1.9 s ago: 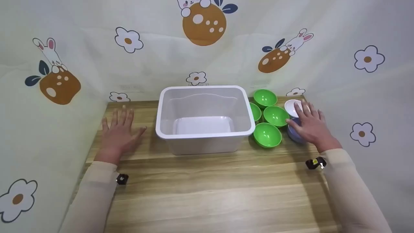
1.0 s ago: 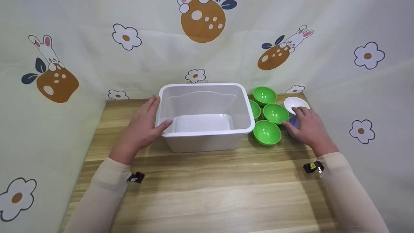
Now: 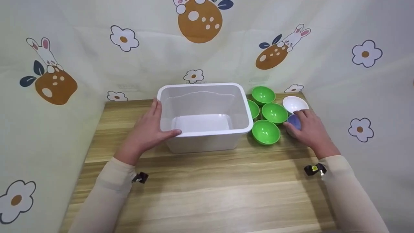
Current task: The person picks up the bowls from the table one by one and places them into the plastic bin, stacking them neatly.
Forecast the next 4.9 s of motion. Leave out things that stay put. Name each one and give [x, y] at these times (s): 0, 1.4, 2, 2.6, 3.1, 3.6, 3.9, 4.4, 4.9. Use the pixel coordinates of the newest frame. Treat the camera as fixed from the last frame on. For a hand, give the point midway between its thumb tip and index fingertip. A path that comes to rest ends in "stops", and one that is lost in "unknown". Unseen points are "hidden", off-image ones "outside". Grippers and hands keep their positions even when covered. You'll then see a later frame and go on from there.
blue bowl: [296, 126] [299, 126] [299, 126] [299, 126] [300, 122] [293, 117] [290, 115] [286, 109] [277, 104]
right hand: [286, 119] [299, 127] [298, 128] [297, 128] [298, 123] [291, 119] [289, 116] [283, 111] [274, 106]

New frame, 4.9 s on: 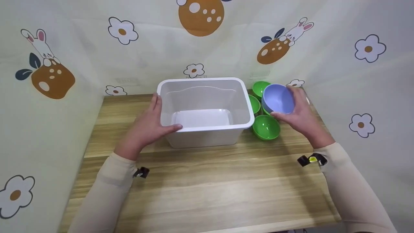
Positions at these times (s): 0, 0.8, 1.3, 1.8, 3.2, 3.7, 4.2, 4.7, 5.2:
blue bowl: [278, 100] [262, 95] [254, 93] [245, 92] [206, 93] [198, 91] [192, 89] [188, 93] [183, 101]
right hand: [276, 102] [260, 97] [251, 95] [242, 95] [205, 94] [196, 93] [190, 91] [188, 95] [183, 102]

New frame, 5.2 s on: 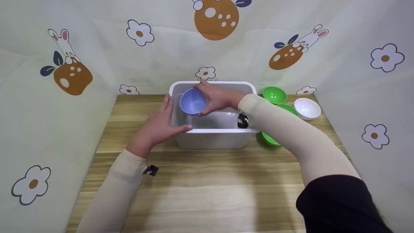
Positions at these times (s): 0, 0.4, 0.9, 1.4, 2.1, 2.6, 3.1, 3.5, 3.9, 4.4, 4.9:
blue bowl: [194, 102] [193, 109] [192, 113] [193, 116] stops
right hand: [193, 104] [192, 110] [191, 114] [193, 117] [195, 119] [199, 121] [204, 121] [204, 114] [211, 103] [236, 104] [269, 115]

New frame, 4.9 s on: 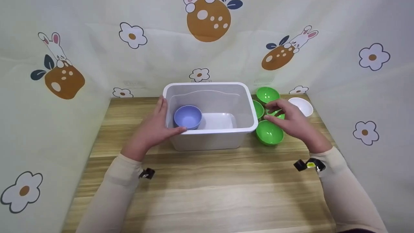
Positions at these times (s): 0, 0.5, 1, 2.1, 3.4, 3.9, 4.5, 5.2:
green bowl: [270, 133] [270, 133] [270, 133] [268, 131] [270, 128] [273, 121] [275, 110] [264, 102]
right hand: [263, 115] [274, 128] [273, 134] [269, 135] [270, 131] [274, 124] [277, 113] [267, 106]

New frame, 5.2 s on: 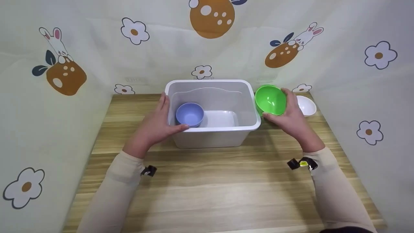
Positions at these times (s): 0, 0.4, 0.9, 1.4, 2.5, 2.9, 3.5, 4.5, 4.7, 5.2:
green bowl: [271, 101] [268, 97] [257, 94] [246, 92] [227, 90] [220, 89] [206, 89] [194, 93] [192, 96] [189, 104]
right hand: [270, 104] [266, 99] [255, 96] [245, 95] [226, 92] [219, 91] [206, 91] [194, 95] [193, 98] [189, 107]

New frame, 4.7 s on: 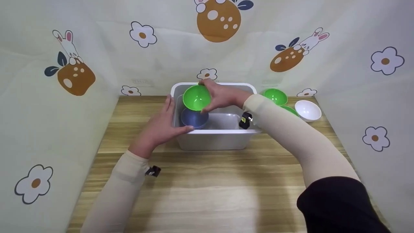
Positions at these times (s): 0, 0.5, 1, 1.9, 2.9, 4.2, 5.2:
green bowl: [197, 98] [194, 106] [194, 110] [193, 113] [192, 117] stops
right hand: [198, 100] [194, 109] [194, 112] [193, 117] [194, 120] [212, 98] [281, 107]

